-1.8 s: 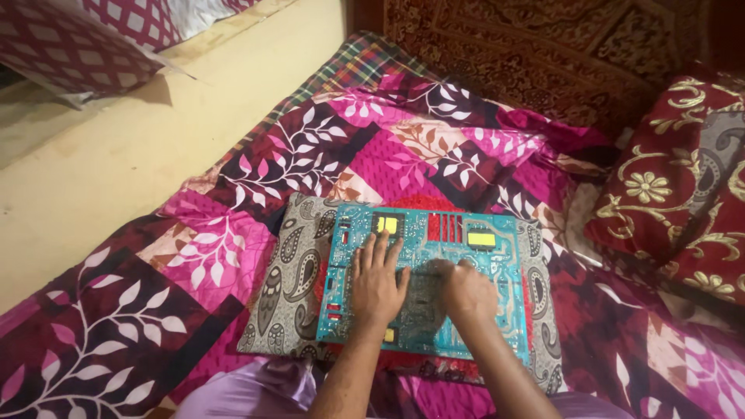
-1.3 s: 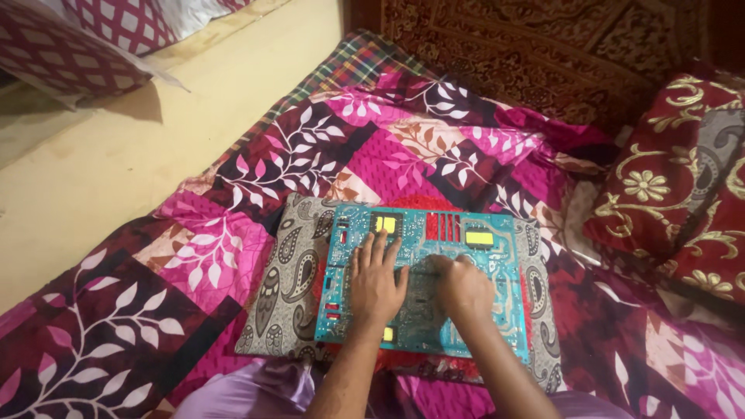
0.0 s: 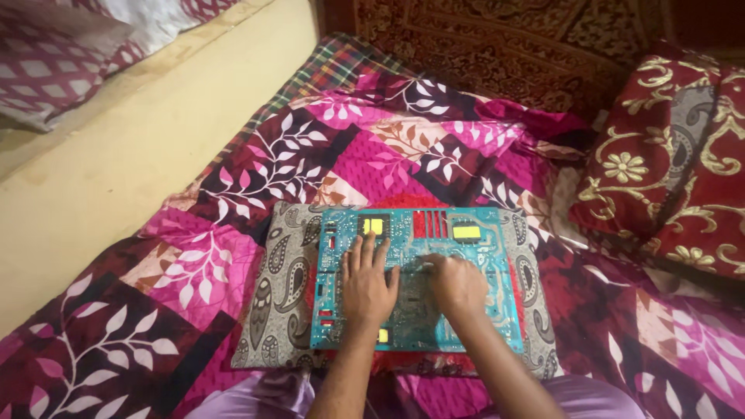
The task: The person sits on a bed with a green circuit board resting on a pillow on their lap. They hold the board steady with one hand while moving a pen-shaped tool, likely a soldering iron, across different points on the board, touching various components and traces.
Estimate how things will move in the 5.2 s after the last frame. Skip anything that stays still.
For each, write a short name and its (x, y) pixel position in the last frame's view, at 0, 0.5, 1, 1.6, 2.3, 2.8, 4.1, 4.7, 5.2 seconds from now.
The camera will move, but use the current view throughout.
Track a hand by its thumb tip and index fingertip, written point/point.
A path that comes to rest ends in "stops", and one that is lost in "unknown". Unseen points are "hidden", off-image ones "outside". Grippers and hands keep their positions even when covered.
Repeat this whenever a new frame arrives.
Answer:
right hand: (431, 271)/(423, 259) (431, 258)/(422, 249) (434, 263)/(422, 253) (435, 270)/(425, 259) (434, 269)/(421, 256) (439, 272)/(425, 261) (439, 274)/(422, 257) (434, 283)/(423, 263) (437, 289)/(422, 263)

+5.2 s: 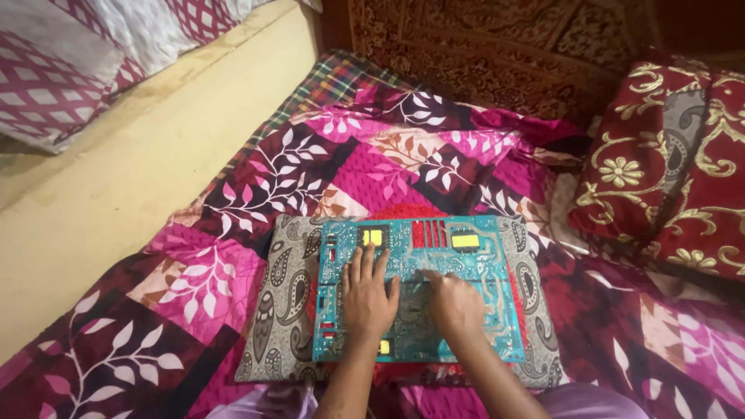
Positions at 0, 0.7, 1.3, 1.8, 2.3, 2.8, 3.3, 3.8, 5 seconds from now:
right hand: (440, 298)/(424, 272) (439, 283)/(422, 264) stops

